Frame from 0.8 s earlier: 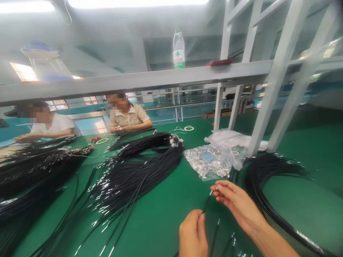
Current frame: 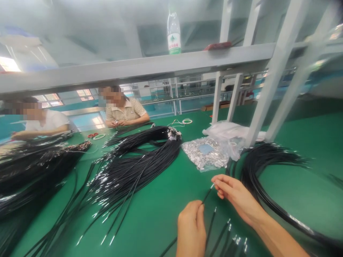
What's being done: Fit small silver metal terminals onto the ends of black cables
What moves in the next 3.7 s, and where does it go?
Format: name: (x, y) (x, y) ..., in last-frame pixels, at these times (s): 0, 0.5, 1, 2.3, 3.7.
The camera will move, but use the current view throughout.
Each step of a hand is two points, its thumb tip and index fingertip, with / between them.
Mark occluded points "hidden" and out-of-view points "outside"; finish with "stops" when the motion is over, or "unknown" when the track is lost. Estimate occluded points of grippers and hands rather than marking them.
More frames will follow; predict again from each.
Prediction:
black cable: (206, 198) (207, 200) (200, 213) hidden (211, 202)
small silver metal terminal: (214, 184) (213, 188) (211, 192) (205, 176) (218, 192)
right hand: (214, 180)/(212, 182) (211, 185)/(211, 189) (203, 198)/(202, 189) (206, 174)/(203, 175) (215, 185)/(215, 190)

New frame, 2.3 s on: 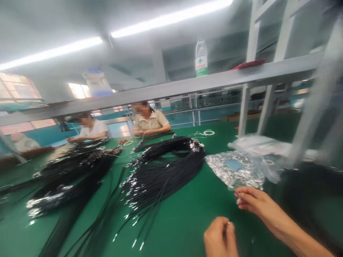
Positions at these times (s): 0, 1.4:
small silver metal terminal: (237, 196) (258, 217)
right hand: (238, 193)/(235, 193) (254, 207)/(253, 214)

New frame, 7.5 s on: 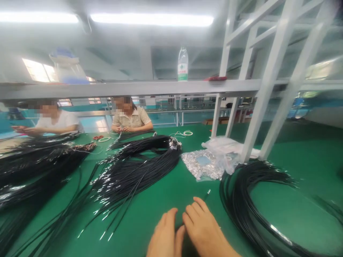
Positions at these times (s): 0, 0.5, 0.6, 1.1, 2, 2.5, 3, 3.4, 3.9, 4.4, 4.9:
black cable: (205, 198) (198, 206) (197, 206) (195, 206) (192, 201) (192, 202) (192, 203) (190, 200) (193, 201) stops
right hand: (190, 218)/(185, 221) (202, 191)/(198, 195) (198, 192)/(194, 198) (194, 195)/(191, 199) (204, 177)/(203, 182) unknown

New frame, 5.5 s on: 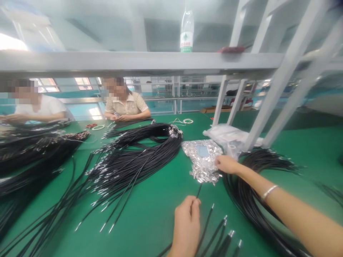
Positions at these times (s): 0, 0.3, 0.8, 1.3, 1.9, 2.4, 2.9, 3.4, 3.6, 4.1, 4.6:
black cable: (198, 193) (198, 191) (200, 193) (197, 192) (199, 193) (203, 196) (204, 199) (205, 202) (204, 203) (207, 202) (204, 199)
small silver metal terminal: hidden hidden hidden hidden (214, 188) (214, 191) (214, 192) (212, 196) (210, 198) (214, 196) (214, 190)
left hand: (197, 200)/(202, 208) (196, 199)/(200, 208) (195, 201)/(200, 210) (195, 199)/(199, 208) (192, 200)/(196, 204) (195, 203)/(200, 206) (196, 205)/(200, 209) (195, 207)/(201, 212) (195, 208)/(200, 211) (200, 208)/(207, 206) (198, 206)/(203, 208)
right hand: (214, 167)/(217, 168) (219, 155)/(222, 157) (222, 162)/(222, 163) (221, 173)/(218, 176) (213, 186)/(210, 183) (216, 184)/(212, 187) (215, 187)/(211, 191) (211, 193)/(210, 197) (209, 193)/(208, 190) (221, 186)/(220, 190) (216, 189)/(216, 195)

